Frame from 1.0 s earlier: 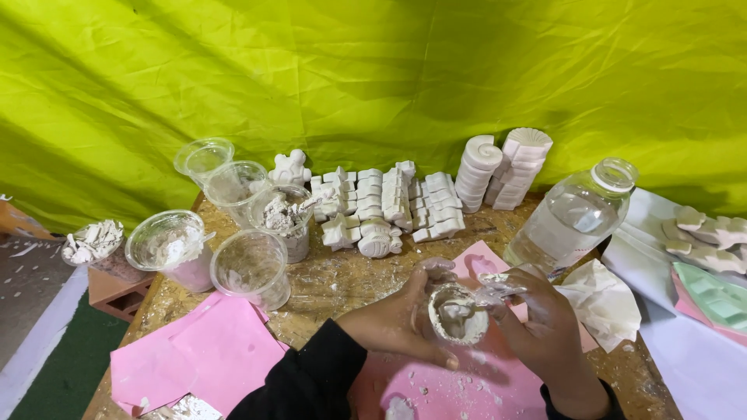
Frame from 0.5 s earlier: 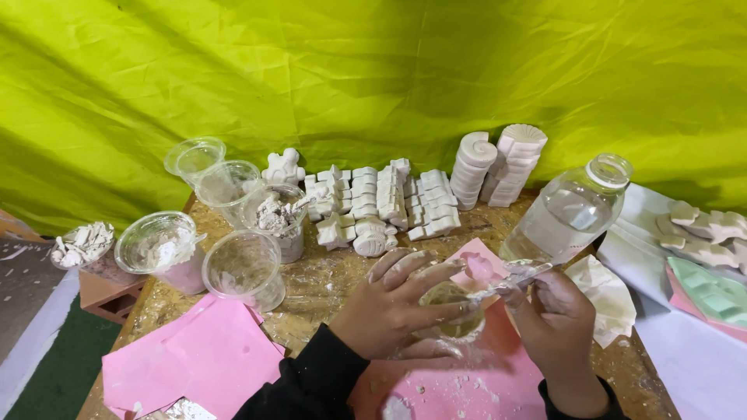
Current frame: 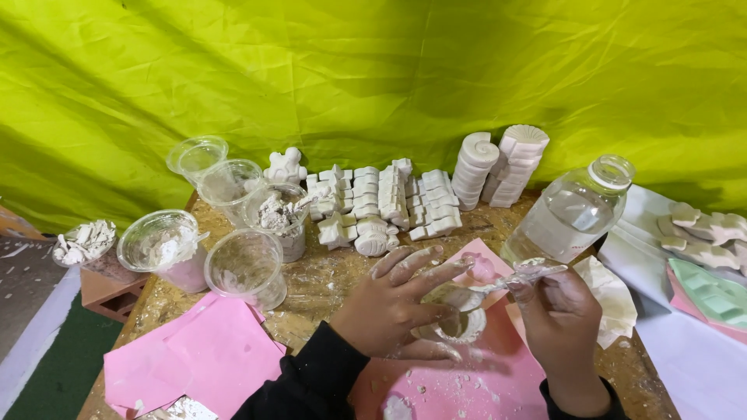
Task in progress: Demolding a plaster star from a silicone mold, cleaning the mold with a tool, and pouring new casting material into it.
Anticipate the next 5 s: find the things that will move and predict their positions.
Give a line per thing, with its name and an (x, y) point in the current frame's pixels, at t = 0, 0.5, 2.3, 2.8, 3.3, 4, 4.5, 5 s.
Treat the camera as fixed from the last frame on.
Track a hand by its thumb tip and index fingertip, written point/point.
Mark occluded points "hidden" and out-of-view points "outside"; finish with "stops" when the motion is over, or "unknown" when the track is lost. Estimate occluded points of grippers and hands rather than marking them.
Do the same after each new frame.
small plastic cup of wet plaster: (456, 316) (451, 318) (444, 312) (445, 313) (446, 310) (446, 306) (449, 308) (448, 300)
plaster-coated stirring spoon: (502, 283) (469, 304) (459, 314) (458, 318) (462, 315) (467, 312) (471, 313) (464, 311)
left hand: (454, 361)/(453, 314) (450, 356)/(453, 293) (457, 337)/(463, 299) (456, 338)/(463, 298) (456, 337)/(463, 297) (456, 337)/(462, 295) stops
right hand: (516, 285)/(520, 275) (466, 311)/(462, 305) (457, 319)/(461, 319) (455, 323)/(460, 324) (459, 319)/(465, 318) (466, 318)/(473, 316) (467, 313)/(467, 311) (466, 322)/(470, 322)

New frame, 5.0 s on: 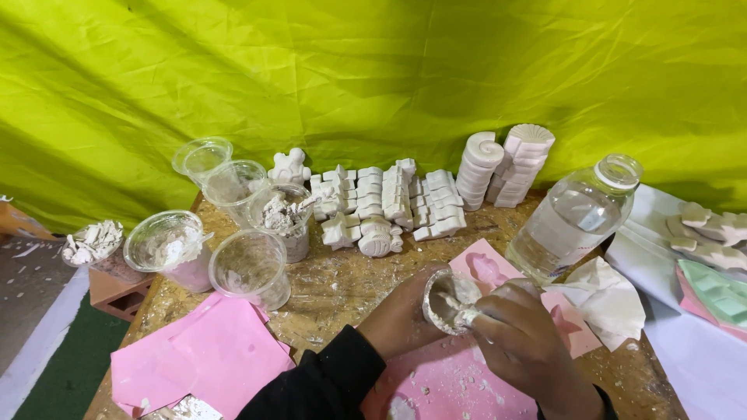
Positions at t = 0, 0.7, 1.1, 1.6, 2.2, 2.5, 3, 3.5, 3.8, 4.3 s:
plaster-coated stirring spoon: (468, 313) (473, 305) (489, 292) (489, 309) (471, 315) (469, 313) (475, 314) (480, 308) (468, 314) (491, 300)
right hand: (469, 324)/(473, 325) (469, 310)/(474, 303) (490, 294)/(493, 289) (489, 320)/(500, 321) (468, 320)/(473, 321) (463, 318)/(469, 317) (477, 325)/(484, 326) (478, 312)/(482, 308) (466, 318)/(472, 318) (491, 304)/(493, 301)

